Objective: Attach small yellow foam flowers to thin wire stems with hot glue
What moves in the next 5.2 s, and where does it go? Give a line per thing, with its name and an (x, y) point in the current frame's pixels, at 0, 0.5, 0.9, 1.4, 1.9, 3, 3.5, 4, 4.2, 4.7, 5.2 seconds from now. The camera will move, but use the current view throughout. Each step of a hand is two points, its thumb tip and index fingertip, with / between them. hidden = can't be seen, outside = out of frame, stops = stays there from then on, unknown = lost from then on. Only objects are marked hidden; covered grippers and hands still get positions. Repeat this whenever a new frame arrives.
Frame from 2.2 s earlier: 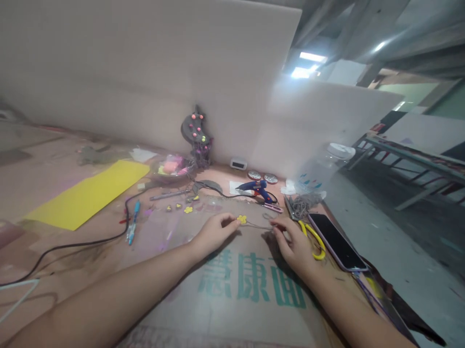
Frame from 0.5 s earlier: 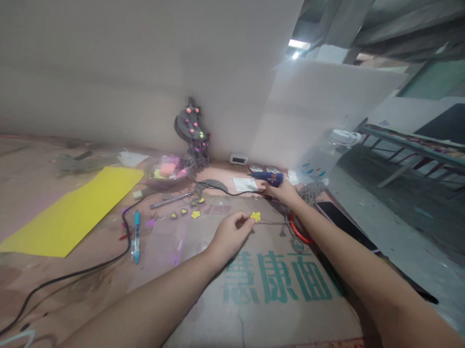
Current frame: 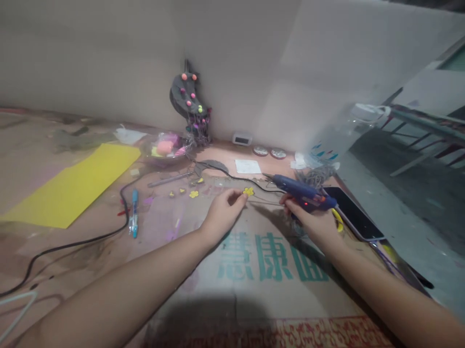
blue hot glue gun: (302, 192) (291, 213) (286, 212) stops
right hand: (286, 200)/(285, 203) (277, 222)/(280, 221) (274, 221)/(280, 221) stops

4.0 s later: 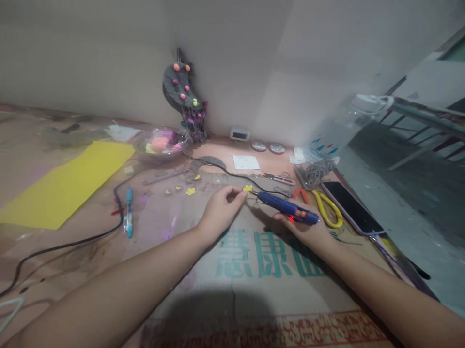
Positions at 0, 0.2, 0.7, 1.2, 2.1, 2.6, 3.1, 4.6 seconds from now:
yellow foam flower on thin stem: (248, 189) (247, 189) (248, 190) (250, 192) (249, 190) (245, 186) (248, 188) (259, 199)
blue hot glue gun: (285, 207) (285, 207) (286, 206) (286, 206) (286, 206) (288, 204) (280, 164) (266, 156)
left hand: (246, 192)/(245, 197) (246, 193)/(244, 197) (246, 194)/(245, 198) (247, 195)/(246, 199) (246, 194)/(246, 198) (243, 190)/(243, 193) (246, 192)/(245, 196) (259, 202)/(256, 208)
right hand: (274, 216)/(280, 216) (273, 216)/(279, 216) (274, 214)/(281, 216) (274, 214)/(281, 216) (274, 215)/(283, 218) (278, 213)/(278, 211) (272, 174)/(275, 166) (254, 201)/(247, 195)

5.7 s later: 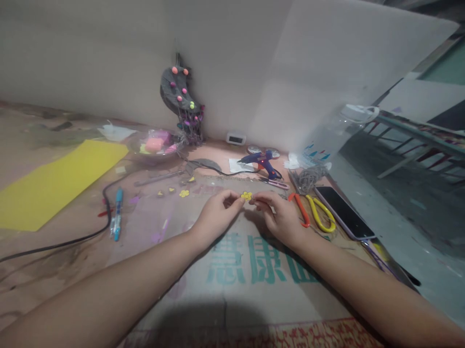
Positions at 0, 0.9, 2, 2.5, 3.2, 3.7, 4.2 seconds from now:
yellow foam flower on thin stem: (246, 196) (248, 200) (249, 200) (249, 202) (247, 198) (250, 201) (245, 215)
left hand: (244, 199)/(243, 204) (246, 203)/(245, 206) (247, 203)/(246, 211) (249, 206)/(248, 215) (248, 202)/(246, 210) (247, 205)/(250, 210) (245, 205)/(253, 205)
right hand: (259, 204)/(251, 200) (254, 204)/(251, 205) (253, 208)/(253, 204) (260, 199)/(255, 198) (251, 200)/(250, 200) (253, 199)/(252, 202) (247, 209)/(249, 215)

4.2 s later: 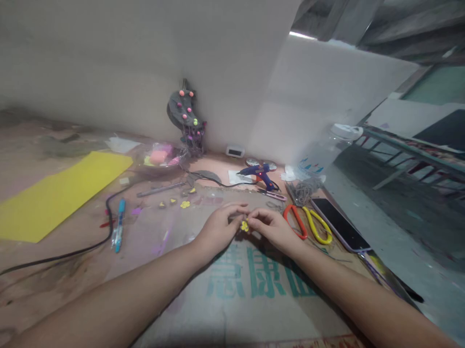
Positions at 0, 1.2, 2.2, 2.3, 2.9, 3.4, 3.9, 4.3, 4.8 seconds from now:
yellow foam flower on thin stem: (244, 226) (251, 213) (249, 219) (250, 219) (246, 209) stops
left hand: (244, 216)/(252, 216) (244, 224)/(248, 232) (248, 214)/(247, 220) (248, 215)/(248, 221) (242, 208)/(241, 213) stops
right hand: (246, 220)/(248, 226) (255, 210)/(254, 215) (252, 213)/(252, 218) (252, 213)/(252, 219) (245, 221)/(240, 203) (252, 211)/(251, 217) (254, 207)/(255, 213) (248, 214)/(246, 207) (247, 212)/(246, 216)

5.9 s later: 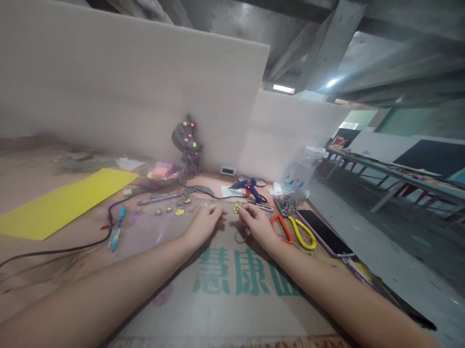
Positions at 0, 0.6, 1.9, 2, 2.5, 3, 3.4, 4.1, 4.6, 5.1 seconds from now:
yellow foam flower on thin stem: (237, 208) (238, 208) (234, 211) (234, 212) (232, 214) (231, 217) (231, 218) (229, 215) (230, 220) (231, 219)
left hand: (224, 207)/(227, 214) (229, 213)/(227, 208) (223, 217)/(229, 216) (224, 217)/(227, 216) (221, 214)/(226, 210) (220, 210)/(226, 208) (228, 216)/(228, 221) (226, 214)/(224, 222) (228, 218)/(226, 226) (224, 217)/(230, 216)
right hand: (238, 208)/(241, 217) (239, 207)/(242, 216) (237, 211)/(238, 218) (237, 212)/(238, 219) (235, 214)/(236, 221) (234, 217)/(234, 223) (234, 216)/(234, 225) (233, 218)/(231, 220) stops

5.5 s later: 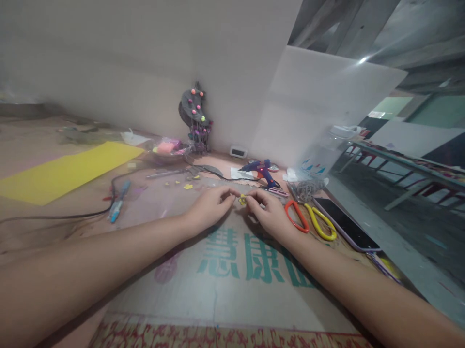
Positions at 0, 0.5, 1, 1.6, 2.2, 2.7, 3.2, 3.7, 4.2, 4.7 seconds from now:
yellow foam flower on thin stem: (243, 199) (242, 200) (241, 200) (241, 200) (242, 200) (241, 199) (238, 195) (232, 186) (230, 184) (234, 187)
small pink-handled scissors: (277, 192) (277, 192) (277, 192) (277, 192) (277, 192) (273, 190) (277, 176) (243, 205) (248, 194) (247, 193)
left hand: (233, 198)/(239, 197) (229, 198)/(238, 198) (231, 194)/(238, 194) (227, 195)/(233, 195) (239, 197)/(237, 205) (237, 196)/(235, 203) (235, 193)/(232, 201) (228, 182)/(226, 192) (227, 181)/(225, 190) (230, 184)/(230, 191)
right hand: (247, 197)/(244, 203) (246, 198)/(244, 203) (246, 198)/(244, 203) (246, 198)/(244, 203) (257, 189)/(248, 186) (276, 193)/(275, 193) (284, 179)/(278, 176) (247, 210)/(237, 204) (253, 199)/(246, 195) (254, 197)/(245, 194)

